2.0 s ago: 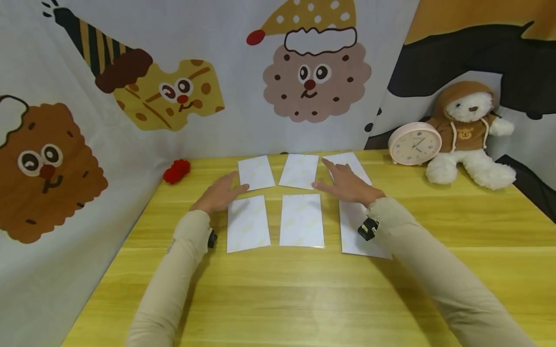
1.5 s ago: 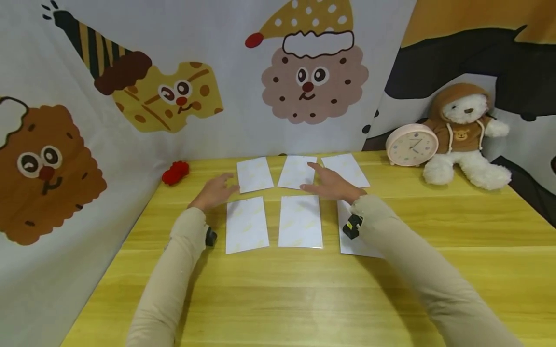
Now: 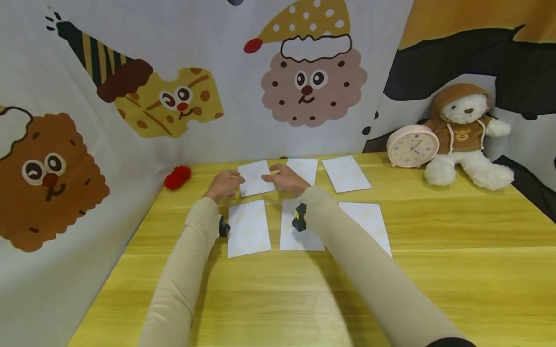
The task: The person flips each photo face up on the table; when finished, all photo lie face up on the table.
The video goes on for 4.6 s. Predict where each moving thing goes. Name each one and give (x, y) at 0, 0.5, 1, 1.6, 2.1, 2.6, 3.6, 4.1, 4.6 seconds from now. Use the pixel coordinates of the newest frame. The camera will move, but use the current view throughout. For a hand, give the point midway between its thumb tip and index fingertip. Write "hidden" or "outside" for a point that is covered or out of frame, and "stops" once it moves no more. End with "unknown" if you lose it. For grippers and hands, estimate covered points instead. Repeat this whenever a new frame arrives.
green forest photo: (255, 178) (254, 178) (253, 177) (252, 172) (252, 166) (255, 168) (256, 159) stops
left hand: (243, 176) (244, 177) (238, 174) (235, 166) (244, 165) (251, 162) (262, 169) (260, 171) (247, 173)
right hand: (266, 172) (263, 173) (257, 178) (252, 176) (251, 173) (253, 167) (265, 161) stops

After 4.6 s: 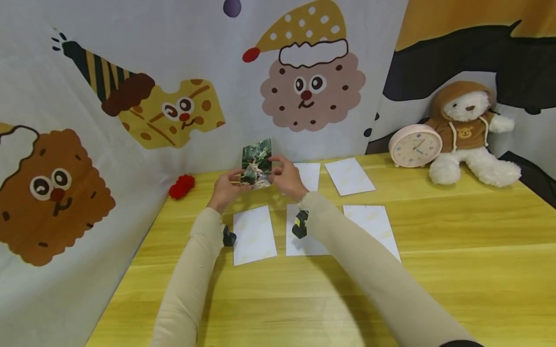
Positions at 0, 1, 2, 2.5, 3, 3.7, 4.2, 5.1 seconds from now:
green forest photo: (257, 164) (257, 180) (256, 183) stops
left hand: (249, 179) (247, 191) (244, 194) (241, 188) (278, 179) (290, 181) (289, 178) (291, 173)
right hand: (270, 167) (267, 188) (268, 191) (304, 184) (317, 183) (317, 181) (313, 182) (297, 177)

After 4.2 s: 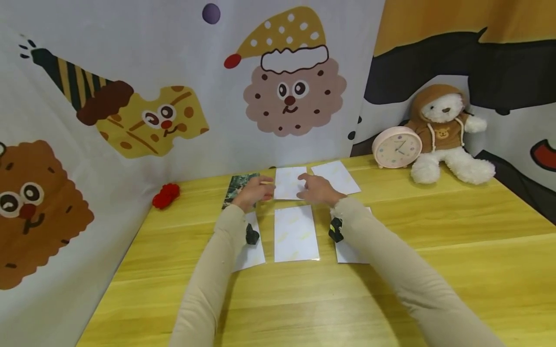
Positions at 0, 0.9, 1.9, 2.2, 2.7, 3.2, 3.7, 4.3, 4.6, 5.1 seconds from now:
motorcycle rider photo: (290, 183) (288, 176) (286, 173) (284, 173) (280, 173) (281, 166) (282, 168) (285, 177) (283, 181) (284, 185)
left hand: (275, 183) (278, 177) (283, 167) (285, 166) (287, 169) (274, 174) (271, 173) (272, 184) (272, 189) (273, 193)
right hand: (299, 185) (284, 181) (284, 169) (287, 161) (287, 164) (297, 163) (296, 170) (298, 181) (297, 186) (298, 191)

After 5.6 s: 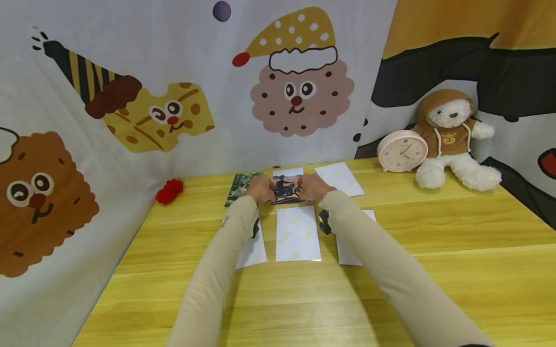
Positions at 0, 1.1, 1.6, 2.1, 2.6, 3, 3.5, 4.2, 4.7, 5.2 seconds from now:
dark gym photo: (340, 179) (340, 179) (334, 180) (333, 179) (333, 173) (332, 171) (330, 172) (328, 173) (330, 165) (335, 170)
left hand: (276, 194) (314, 179) (324, 181) (326, 177) (327, 173) (329, 173) (335, 167) (337, 174) (322, 171) (322, 179)
right hand: (301, 191) (345, 174) (353, 179) (345, 181) (336, 176) (336, 177) (335, 166) (341, 169) (349, 168) (351, 175)

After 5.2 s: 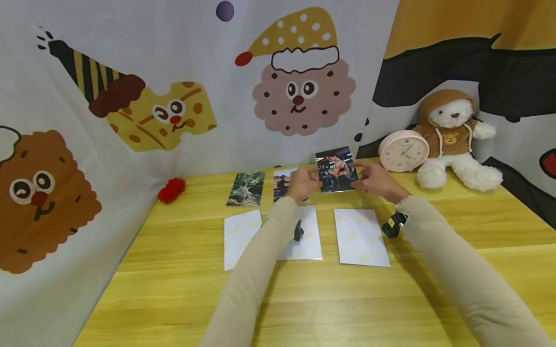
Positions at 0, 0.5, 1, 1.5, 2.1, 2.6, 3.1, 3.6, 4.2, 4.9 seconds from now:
dark gym photo: (336, 170) (339, 181) stops
woman in dark suit photo: (242, 236) (242, 236) (242, 236) (242, 236) (242, 236) (242, 236) (245, 235) (237, 232) (244, 228) (248, 221)
left hand: (323, 178) (325, 195) (325, 195) (325, 184) (248, 218) (228, 235) (239, 237) (246, 224) (245, 212) (234, 208)
right hand: (353, 175) (352, 187) (351, 187) (350, 181) (321, 193) (269, 226) (254, 229) (254, 211) (246, 211) (239, 213)

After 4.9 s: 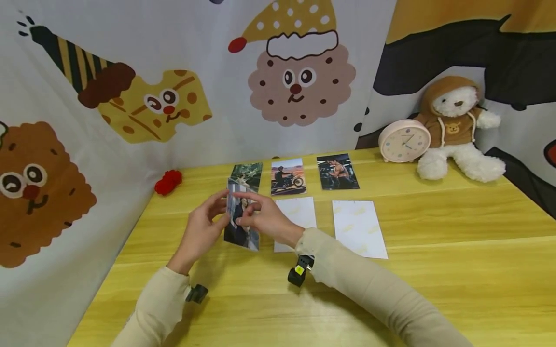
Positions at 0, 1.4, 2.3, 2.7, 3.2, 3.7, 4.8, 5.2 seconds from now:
woman in dark suit photo: (242, 216) (239, 224) (235, 228) stops
left hand: (229, 202) (222, 230) (222, 234) (223, 234) (224, 232) (267, 224) (292, 216) (294, 214)
right hand: (234, 207) (250, 220) (247, 236) (247, 234) (251, 217) (307, 206) (313, 200) (311, 195)

